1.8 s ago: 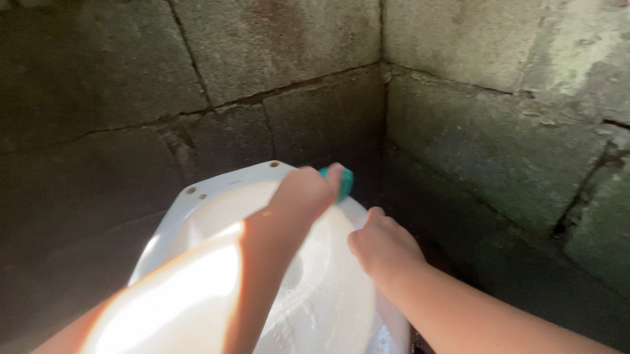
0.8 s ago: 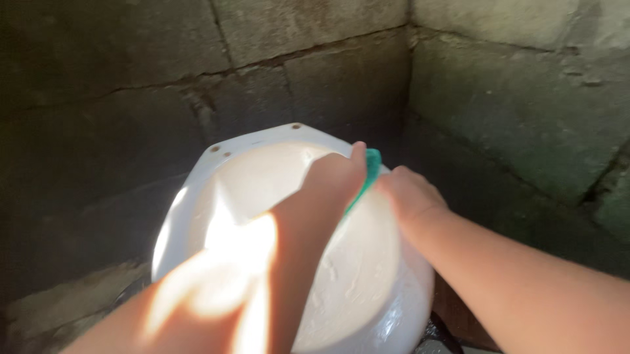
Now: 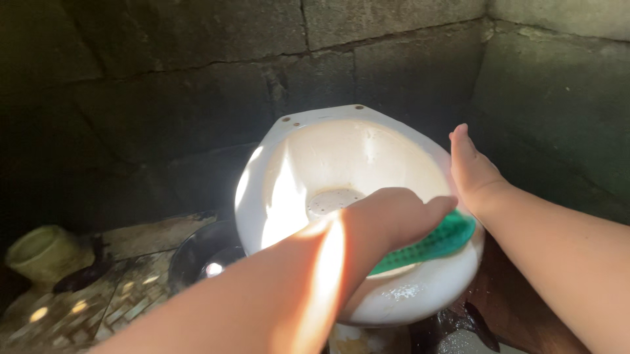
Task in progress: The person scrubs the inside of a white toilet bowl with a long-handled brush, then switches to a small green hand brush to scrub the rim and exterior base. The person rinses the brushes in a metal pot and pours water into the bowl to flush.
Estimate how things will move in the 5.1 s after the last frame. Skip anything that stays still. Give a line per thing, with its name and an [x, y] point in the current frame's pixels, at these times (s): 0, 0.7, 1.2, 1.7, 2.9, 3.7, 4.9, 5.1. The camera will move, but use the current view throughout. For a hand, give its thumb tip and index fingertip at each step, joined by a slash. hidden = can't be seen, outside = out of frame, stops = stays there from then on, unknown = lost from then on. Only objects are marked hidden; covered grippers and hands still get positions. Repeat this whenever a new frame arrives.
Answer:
green hand scrub brush: [425, 246] [327, 214] [284, 198] [234, 146] [286, 144] [284, 131] [392, 102] [385, 98]
left hand: [446, 200]/[418, 222] [291, 135]/[291, 139] [216, 162]/[224, 170] [227, 168]/[230, 173] unknown
right hand: [460, 129]/[450, 136] [338, 200]/[324, 169] [287, 185]/[291, 163] [238, 135]/[234, 112] [283, 125]/[280, 111] [281, 113]/[280, 97] [389, 87]/[385, 74] [391, 85]/[388, 67]

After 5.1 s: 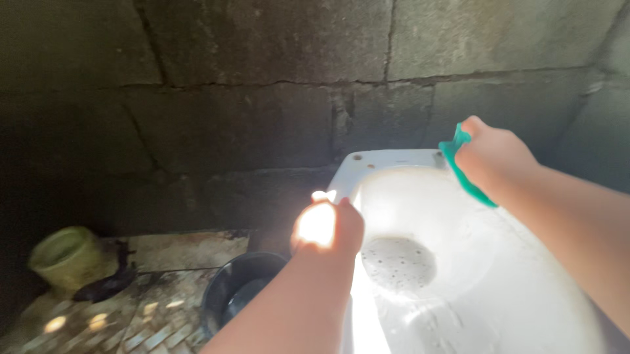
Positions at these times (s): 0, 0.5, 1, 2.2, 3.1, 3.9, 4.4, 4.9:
green hand scrub brush: [463, 169] [469, 174] [504, 243] outside [399, 318] [454, 352] [441, 349] [390, 328]
left hand: [348, 203]/[334, 208] [344, 203]/[327, 209] [311, 211]/[289, 197] [358, 270]/[338, 237] [336, 284]/[329, 265] [361, 262]/[344, 231] [337, 260]/[314, 225] [335, 269]/[318, 237]
right hand: [475, 157]/[470, 134] [476, 160]/[472, 142] [508, 221]/[498, 194] [435, 325]/[418, 306] [385, 276]/[380, 275] [432, 320]/[414, 301] [435, 334]/[417, 308] [372, 303]/[365, 294]

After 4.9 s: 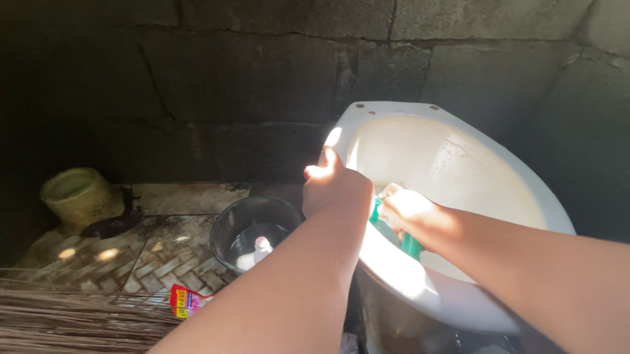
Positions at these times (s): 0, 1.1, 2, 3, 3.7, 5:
green hand scrub brush: [394, 231] hidden [417, 234] [523, 264] [434, 193] [402, 165]
left hand: [351, 183]/[336, 161] [352, 160]/[329, 160] [361, 149]/[347, 149] [333, 196]/[338, 173] [464, 159]/[441, 146] [358, 143]/[343, 141]
right hand: [380, 211]/[373, 208] [344, 180]/[341, 188] [407, 210]/[397, 208] [482, 234]/[459, 219] [473, 138]/[427, 169] [411, 152]/[406, 158]

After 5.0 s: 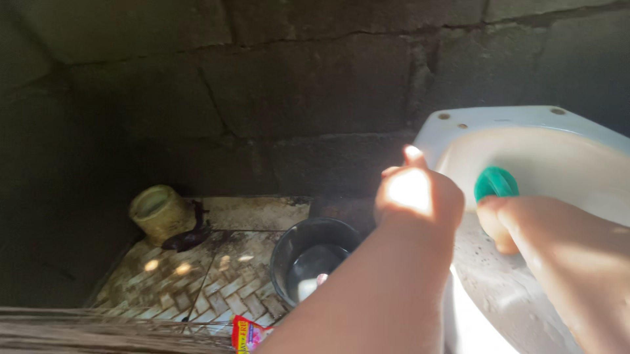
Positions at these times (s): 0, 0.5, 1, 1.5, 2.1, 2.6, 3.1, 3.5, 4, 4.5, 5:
green hand scrub brush: [497, 192] [500, 176] [513, 304] [542, 331] outside [499, 281] [393, 350] [430, 339] [435, 308] [383, 263] [429, 351]
left hand: [432, 171]/[411, 165] [457, 184]/[428, 160] [432, 183]/[404, 159] [430, 187]/[401, 162] [423, 220]/[402, 188] [510, 194]/[438, 164] [350, 272]/[356, 258] [393, 287]/[401, 283] [398, 282]/[390, 278] [344, 231]/[352, 233] [361, 266]/[369, 263]
right hand: [512, 175]/[503, 183] [473, 178]/[471, 186] [481, 251]/[491, 269] [499, 273]/[518, 296] [534, 305]/[575, 332] [613, 111]/[461, 193] [377, 247]/[391, 221] [403, 223]/[419, 219] [411, 224]/[403, 215] [390, 242]/[384, 216] [392, 232]/[405, 217]

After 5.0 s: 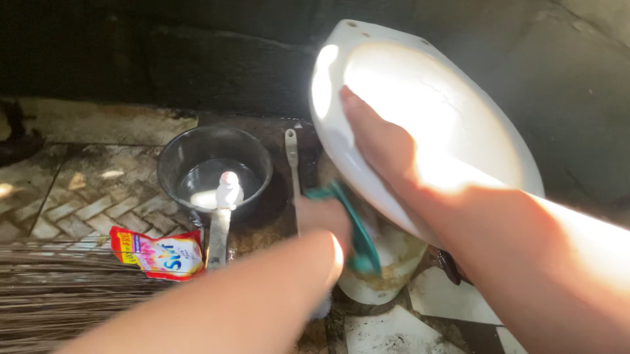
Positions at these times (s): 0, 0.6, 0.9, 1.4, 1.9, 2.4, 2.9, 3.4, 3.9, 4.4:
green hand scrub brush: [350, 226] [366, 221] [364, 223] [358, 220] [365, 205] [353, 197] [360, 240] [372, 220] [365, 211] [371, 225]
left hand: [302, 158]/[305, 161] [350, 200]/[339, 198] [341, 192]/[340, 194] [341, 197]/[351, 198] [353, 187]/[370, 194] [319, 171]/[338, 179] [318, 206]/[324, 206] [331, 186]/[339, 188] [325, 179]/[335, 178] [329, 189]/[342, 188]
right hand: [351, 111]/[352, 111] [416, 132]/[392, 115] [394, 148]/[375, 134] [406, 138]/[387, 135] [402, 163]/[386, 165] [402, 161]/[387, 165] [393, 189]/[390, 184] [374, 164]/[390, 179] [370, 169]/[385, 185] [362, 167]/[380, 184]

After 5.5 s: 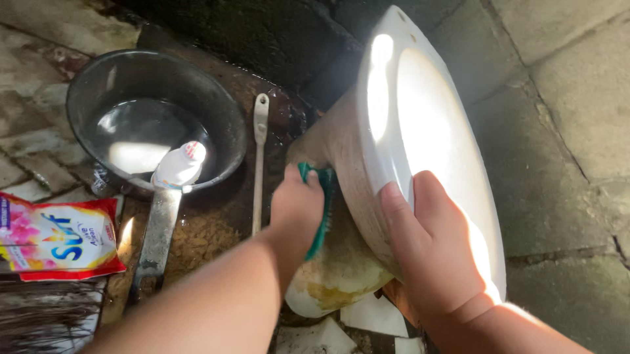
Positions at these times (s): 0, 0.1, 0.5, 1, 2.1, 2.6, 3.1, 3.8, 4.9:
green hand scrub brush: [321, 208] [296, 182] [309, 209] [308, 200] [296, 191] [302, 186] [339, 246] [346, 240] [601, 283]
left hand: [304, 173]/[290, 172] [294, 157]/[281, 157] [298, 175]/[285, 177] [298, 175]/[283, 177] [291, 163]/[279, 161] [293, 159]/[279, 155] [327, 204]/[321, 207] [305, 176]/[323, 199] outside
right hand: [380, 189]/[386, 207] [375, 192]/[386, 212] [376, 184]/[394, 212] [367, 182]/[391, 205] [354, 121]/[369, 138] [362, 132]/[373, 147] [386, 124]/[396, 145] [390, 124]/[401, 142] outside

